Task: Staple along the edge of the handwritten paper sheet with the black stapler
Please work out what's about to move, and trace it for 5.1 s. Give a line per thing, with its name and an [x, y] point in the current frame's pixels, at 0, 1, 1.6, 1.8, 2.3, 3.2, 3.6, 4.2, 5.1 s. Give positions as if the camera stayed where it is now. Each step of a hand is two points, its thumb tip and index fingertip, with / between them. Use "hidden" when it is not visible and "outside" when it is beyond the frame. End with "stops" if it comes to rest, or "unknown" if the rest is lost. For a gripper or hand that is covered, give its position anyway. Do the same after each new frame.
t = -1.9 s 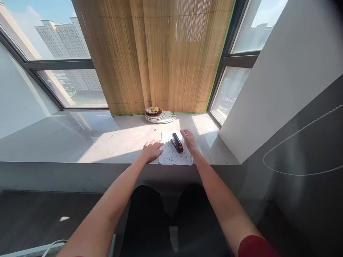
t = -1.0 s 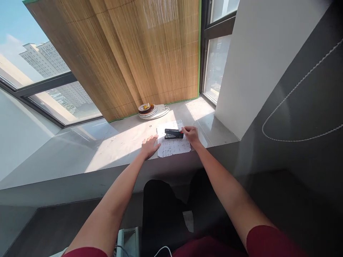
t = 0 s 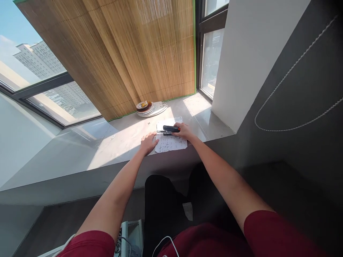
left hand: [158, 140]/[158, 134] [152, 131]/[160, 125] [149, 132]/[156, 129] [149, 131]/[157, 129] [149, 133]/[160, 126] [148, 134]/[158, 129] [149, 134]/[158, 129] [146, 124]/[148, 122] [151, 134]/[155, 130]
right hand: [170, 134]/[174, 130] [174, 129]/[168, 126] [171, 131]/[175, 131] [171, 131]/[173, 127] [156, 137]/[153, 139] [188, 112]/[187, 113] [191, 114]/[189, 112] [188, 122]/[188, 123] [189, 122]/[188, 124]

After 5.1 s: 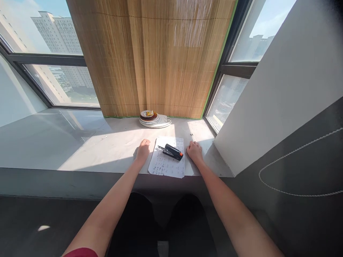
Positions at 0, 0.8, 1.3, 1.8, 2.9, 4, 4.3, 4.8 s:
left hand: [148, 147]/[154, 144] [150, 143]/[155, 142] [156, 146]/[158, 144] [159, 151]/[160, 149] [158, 146]/[158, 147] [160, 151]/[161, 150] [159, 149]/[159, 149] [158, 148]/[159, 147]
right hand: [190, 147]/[189, 148] [173, 155]/[173, 151] stops

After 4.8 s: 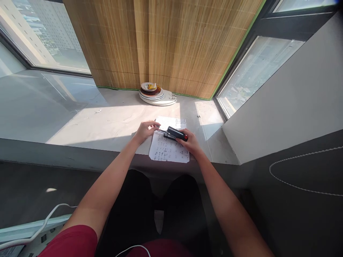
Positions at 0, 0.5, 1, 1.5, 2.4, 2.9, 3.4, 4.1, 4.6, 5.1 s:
black stapler with orange button: [176, 134] [176, 134] [176, 134] [176, 133] [202, 132] [201, 130] [198, 124] [197, 124] [194, 121] [192, 120]
left hand: [160, 128]/[161, 127] [161, 130]/[162, 131] [160, 130]/[161, 128] [173, 143]/[170, 123] [169, 136]/[168, 131] [182, 139]/[189, 134] [181, 139]/[188, 131] [184, 140]/[190, 133] [182, 137]/[191, 129] [183, 139]/[191, 130]
right hand: [176, 138]/[176, 134] [176, 138]/[176, 134] [176, 138]/[175, 133] [176, 137]/[175, 133] [202, 132]/[203, 128] [200, 132]/[200, 126] [198, 129]/[194, 127] [194, 126]/[193, 127] [190, 124]/[187, 121] [188, 123]/[184, 118]

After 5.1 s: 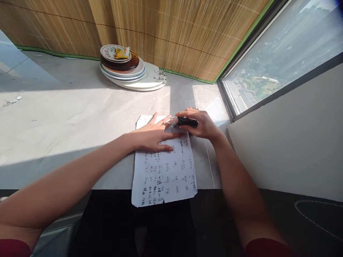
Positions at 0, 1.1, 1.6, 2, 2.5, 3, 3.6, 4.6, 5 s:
black stapler with orange button: [187, 122] [186, 123] [186, 123] [186, 124] [185, 124] [186, 124] [198, 121] [191, 140] [191, 140]
left hand: [172, 151]/[185, 136] [166, 146]/[179, 136] [167, 146]/[180, 136] [167, 147]/[180, 136] [167, 147]/[180, 136] [165, 146]/[178, 135] [167, 142]/[174, 131] [145, 100]/[151, 104] [144, 102]/[148, 107]
right hand: [180, 127]/[174, 118] [182, 127]/[180, 124] [182, 127]/[180, 124] [182, 127]/[179, 124] [181, 127]/[178, 125] [182, 128]/[180, 121] [193, 125]/[195, 123] [210, 119]/[204, 123] [191, 117]/[192, 109]

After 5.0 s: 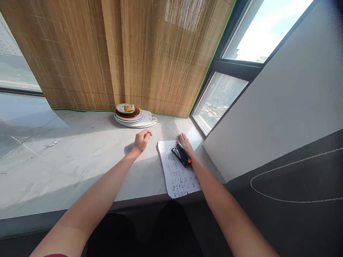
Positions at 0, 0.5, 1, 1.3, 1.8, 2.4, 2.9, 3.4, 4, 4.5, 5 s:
black stapler with orange button: [182, 155] [182, 155] [182, 155] [182, 155] [160, 153] stops
left hand: [149, 134]/[151, 137] [116, 142]/[121, 137] [91, 157]/[95, 149] [142, 162]/[147, 155] [147, 163]/[150, 154] [147, 161]/[147, 150] [148, 162]/[146, 150] [148, 163]/[148, 152] [148, 163]/[147, 152] [147, 162]/[148, 152] [147, 160]/[148, 152]
right hand: [179, 141]/[178, 136] [145, 141]/[147, 134] [137, 142]/[141, 133] [160, 141]/[162, 135] [163, 149]/[164, 151] [170, 158]/[166, 151] [176, 157]/[171, 152] [173, 158]/[170, 152] [168, 159]/[166, 152] [168, 158]/[166, 151] [170, 158]/[168, 149]

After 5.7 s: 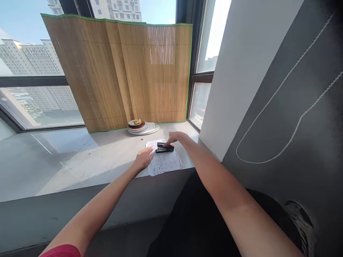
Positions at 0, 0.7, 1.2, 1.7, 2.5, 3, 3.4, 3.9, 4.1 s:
black stapler with orange button: [163, 148] [161, 148] [161, 149] [161, 148] [161, 144] [159, 149] [165, 149] [170, 150] [170, 150]
left hand: [152, 154]/[155, 150] [152, 155]/[154, 150] [151, 155]/[153, 150] [151, 155]/[152, 149] [149, 147]/[147, 143] [150, 147]/[152, 146] [155, 147]/[153, 147] [160, 151]/[157, 150] [152, 145]/[155, 151]

